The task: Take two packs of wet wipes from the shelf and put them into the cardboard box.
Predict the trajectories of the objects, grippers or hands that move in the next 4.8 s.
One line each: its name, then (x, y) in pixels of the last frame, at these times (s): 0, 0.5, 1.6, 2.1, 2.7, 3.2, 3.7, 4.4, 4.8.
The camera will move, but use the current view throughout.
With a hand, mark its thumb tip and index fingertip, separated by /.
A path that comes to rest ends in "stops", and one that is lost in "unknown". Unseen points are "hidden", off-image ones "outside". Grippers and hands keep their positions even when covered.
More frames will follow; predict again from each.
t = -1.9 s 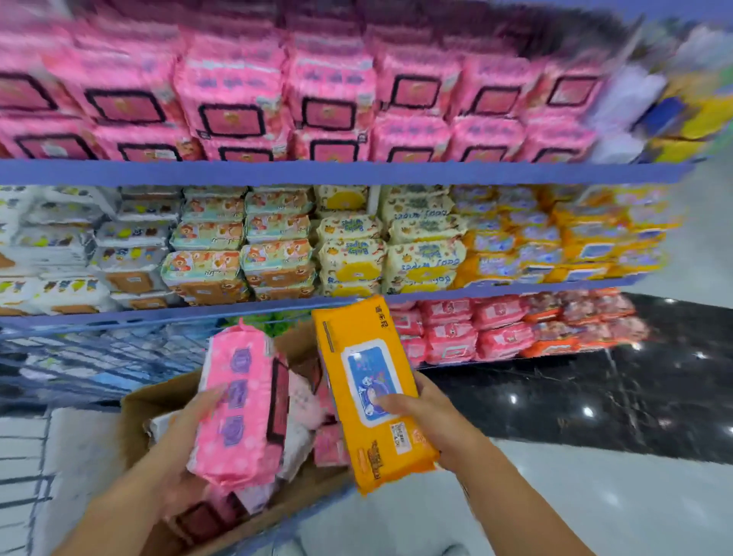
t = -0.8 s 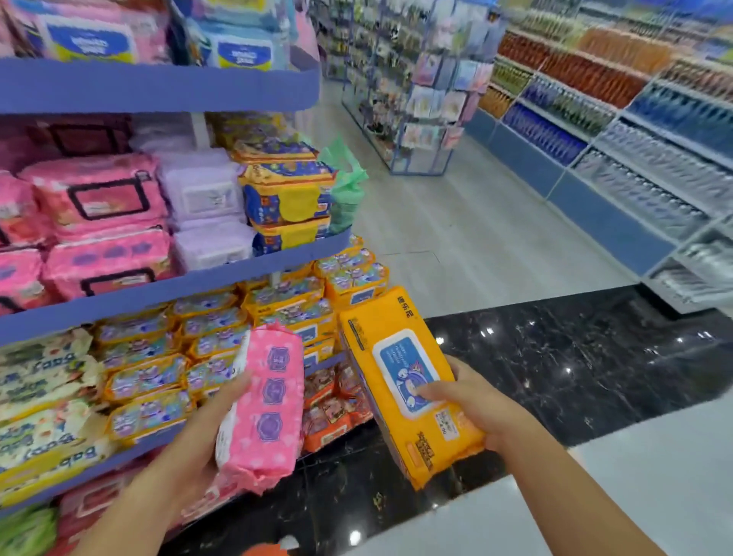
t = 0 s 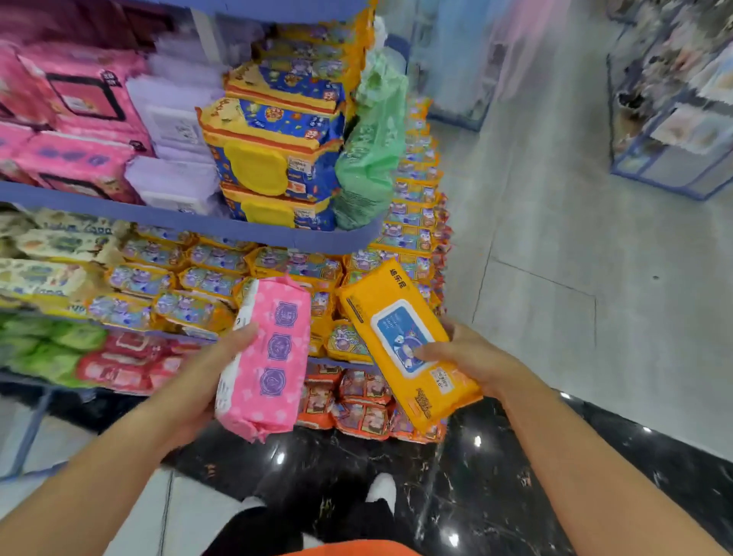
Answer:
orange wet wipes pack with blue lid: (407, 344) (367, 325) (270, 324) (270, 324) hidden hidden hidden hidden hidden
pink wet wipes pack with black-rimmed lid: (267, 358) (271, 367) (23, 327) outside outside outside outside outside outside
left hand: (270, 330)/(281, 337) (283, 350)/(279, 356) outside unknown
right hand: (406, 359)/(413, 329) (385, 346)/(384, 307) outside/(27, 283) outside outside outside outside outside outside

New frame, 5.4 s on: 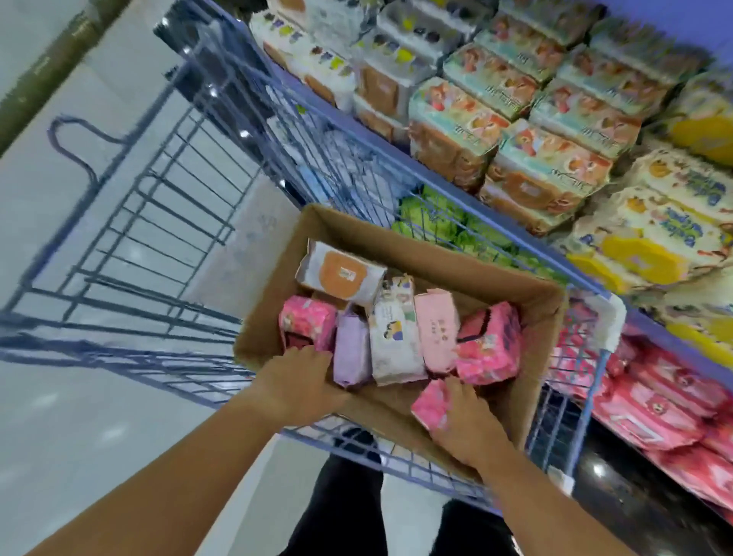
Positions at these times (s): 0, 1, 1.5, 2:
pink wet wipes pack with black-rimmed lid: (307, 323) (322, 323) (350, 302) (340, 289)
pink wet wipes pack with black-rimmed lid: (433, 405) (440, 314) (437, 328) (436, 343)
left hand: (352, 389)/(325, 356) (324, 347)/(317, 310) (347, 289)/(346, 292) (334, 275)/(335, 275)
right hand: (430, 426)/(448, 387) (456, 332)/(471, 293) (440, 386)/(426, 343) (421, 324)/(458, 314)

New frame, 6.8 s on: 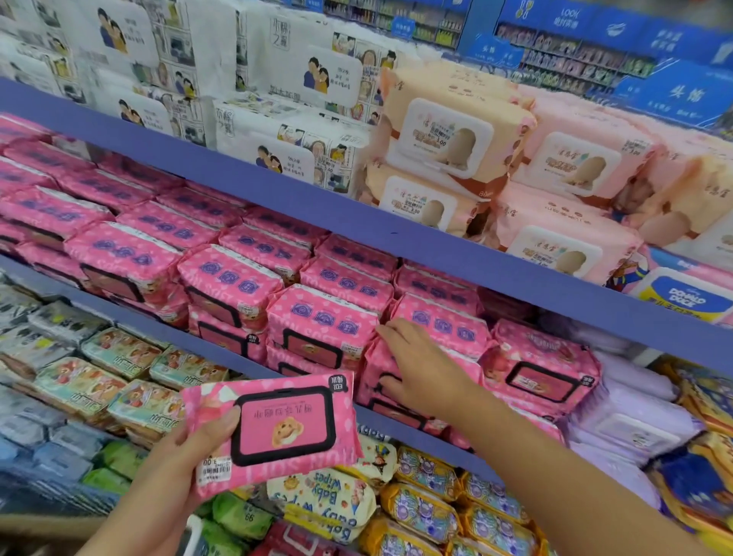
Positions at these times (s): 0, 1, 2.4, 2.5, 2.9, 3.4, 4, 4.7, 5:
pink wet wipes pack with black-rimmed lid: (273, 430) (518, 428) (516, 400) (523, 403) (535, 404) stops
pink wet wipes pack with black-rimmed lid: (415, 376) (458, 363) (420, 372) (419, 371) (424, 381) stops
left hand: (228, 418)/(246, 392) (547, 535)/(477, 376) (432, 432)/(444, 383) (420, 427)/(436, 378) (300, 487)/(307, 441) outside outside outside outside
right hand: (383, 377)/(382, 324) (578, 520)/(585, 414) (516, 436)/(523, 374) (515, 442)/(530, 394) (510, 453)/(531, 417) outside outside outside outside

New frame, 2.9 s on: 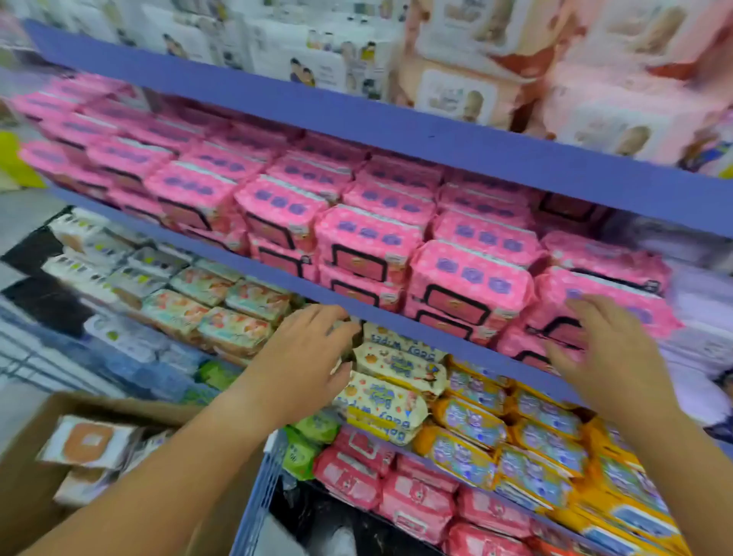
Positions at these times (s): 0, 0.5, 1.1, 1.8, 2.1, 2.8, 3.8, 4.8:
pink wet wipes pack with black-rimmed lid: hidden (208, 480) (208, 480) (208, 480) (208, 480) hidden (201, 479) (54, 473)
silver wet wipes pack with orange lid: (89, 443) (89, 443) (89, 443) (76, 480) (111, 498) (130, 490) (130, 479) (130, 479)
small lilac wet wipes pack: hidden (72, 526) (72, 526) (72, 526) (72, 526) (78, 529) (87, 483) hidden
left hand: (348, 368)/(352, 334) outside (46, 498)/(65, 455) (59, 516)/(67, 482) (66, 478)/(72, 480) (101, 539)/(104, 526) (102, 494)/(101, 465) (23, 489)/(101, 443)
right hand: (549, 348)/(573, 316) (191, 508)/(207, 464) (109, 512)/(140, 474) (70, 471)/(86, 470) (113, 477)/(123, 478) (139, 478)/(137, 474) (192, 467)/(217, 471) (54, 513)/(117, 450)

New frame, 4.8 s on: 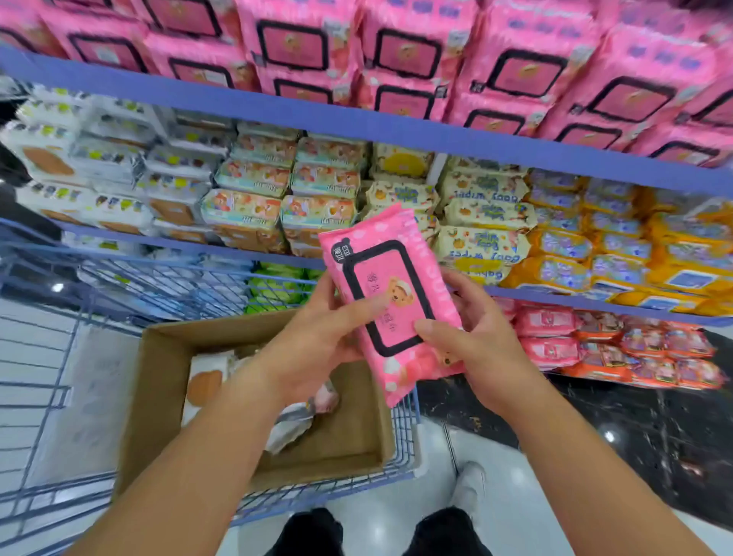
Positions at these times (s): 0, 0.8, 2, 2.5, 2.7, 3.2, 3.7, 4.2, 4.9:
pink wet wipes pack with black-rimmed lid: (393, 300) outside hidden hidden hidden hidden hidden hidden outside
left hand: (398, 310)/(382, 282) outside unknown
right hand: (417, 329)/(424, 274) outside unknown

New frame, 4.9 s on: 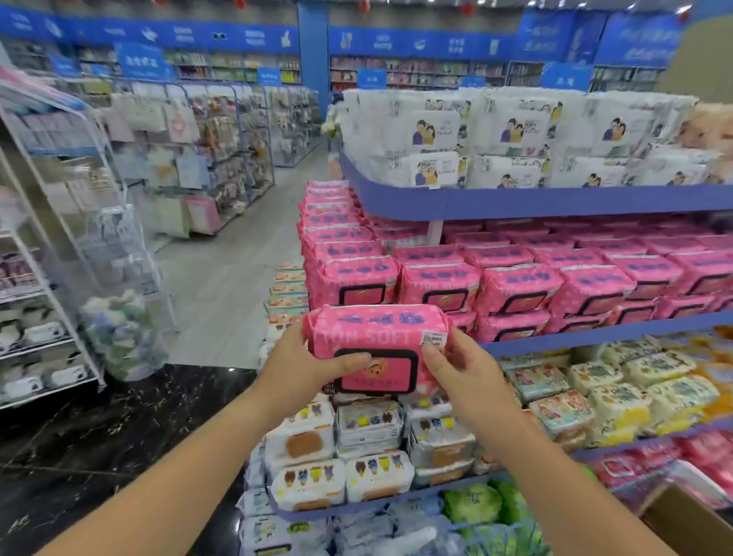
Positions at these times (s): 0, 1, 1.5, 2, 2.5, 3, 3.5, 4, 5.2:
pink wet wipes pack with black-rimmed lid: (376, 349) (366, 305) stops
silver wet wipes pack with orange lid: outside outside outside outside outside outside (626, 475) (389, 428) (369, 453)
left hand: (370, 352)/(353, 316) (368, 323)/(321, 293) (373, 391)/(337, 355) outside/(504, 533) (560, 551)/(562, 492) (648, 547)/(614, 486) outside/(605, 441) (391, 460)/(371, 424) (356, 454)/(363, 466)
right hand: (421, 337)/(419, 320) (394, 320)/(409, 316) (420, 412)/(442, 385) outside outside outside (645, 489)/(600, 464) (395, 430)/(405, 413) (387, 464)/(371, 424)

